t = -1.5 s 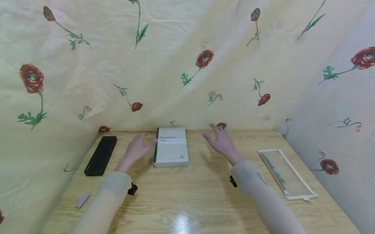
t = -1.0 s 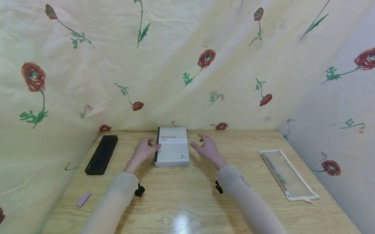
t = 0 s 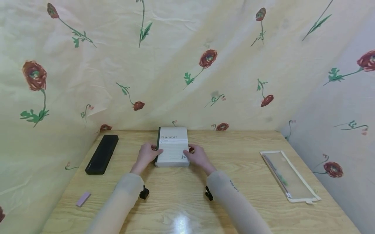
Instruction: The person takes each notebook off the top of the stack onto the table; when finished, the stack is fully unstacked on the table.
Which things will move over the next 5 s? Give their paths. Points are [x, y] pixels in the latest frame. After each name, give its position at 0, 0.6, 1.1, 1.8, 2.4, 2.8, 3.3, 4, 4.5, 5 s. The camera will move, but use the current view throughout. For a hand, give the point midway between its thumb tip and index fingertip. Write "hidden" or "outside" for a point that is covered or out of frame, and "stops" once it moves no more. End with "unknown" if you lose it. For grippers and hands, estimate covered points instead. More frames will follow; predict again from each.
gray Gambit notebook: [173, 144] [172, 144] [165, 143] [142, 143] [136, 146] [138, 148] stops
left hand: [165, 150] [165, 150] [157, 149] [133, 148] [125, 150] [127, 152] [128, 154] [129, 156] [132, 154] [145, 144]

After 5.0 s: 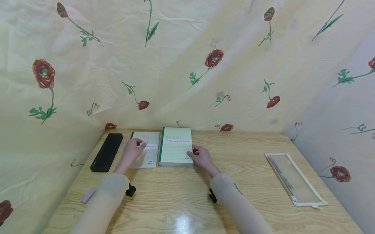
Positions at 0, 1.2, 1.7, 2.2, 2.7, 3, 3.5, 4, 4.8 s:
green Gambit notebook: [176, 144] [176, 144] [173, 144] [173, 144] [180, 144] [184, 144] [201, 142] [208, 145] [203, 147]
left hand: [149, 143] [167, 150] stops
right hand: [196, 148] [196, 149] [194, 148] [193, 148] [198, 148] [203, 147] [221, 146] [227, 149] [226, 152]

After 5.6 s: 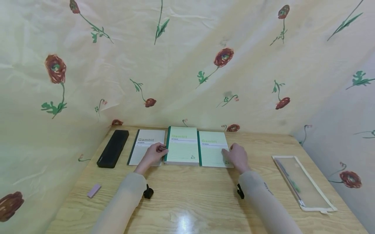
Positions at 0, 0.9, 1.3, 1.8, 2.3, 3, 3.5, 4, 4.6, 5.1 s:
green Gambit notebook: [182, 144] [182, 144] [182, 144] [183, 144] [186, 145] [206, 145] [228, 142] [246, 146] [248, 151] [248, 151]
right hand: [233, 151] [205, 142] [199, 147] [199, 147] [202, 146] [222, 144] [244, 142] [263, 145] [268, 149] [267, 152]

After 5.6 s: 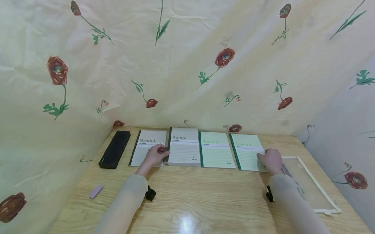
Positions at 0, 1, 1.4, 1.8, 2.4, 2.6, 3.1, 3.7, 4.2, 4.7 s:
gray Gambit notebook: [184, 145] [184, 145] [184, 145] [184, 145] [184, 145] [183, 145] [184, 145] [187, 146] [194, 147] [210, 149]
right hand: [269, 154] [238, 144] [212, 146] [202, 149] [201, 148] [200, 149] [201, 149] [203, 148] [211, 147] [229, 149]

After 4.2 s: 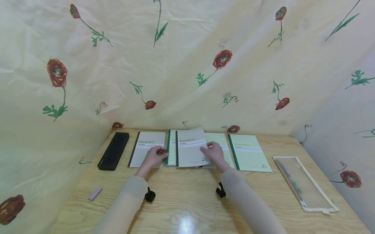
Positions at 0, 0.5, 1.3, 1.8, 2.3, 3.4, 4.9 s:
gray Gambit notebook: [192, 148] [209, 149] [248, 171] [259, 186] [270, 202] stops
right hand: [210, 147] [227, 149] [268, 172] unknown

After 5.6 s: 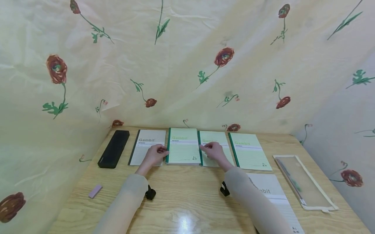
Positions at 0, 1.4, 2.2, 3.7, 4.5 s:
green Gambit notebook: [183, 145] [183, 145] [192, 147] [227, 192] [226, 201]
right hand: [209, 147] [202, 150] [211, 148] [246, 197] [247, 205]

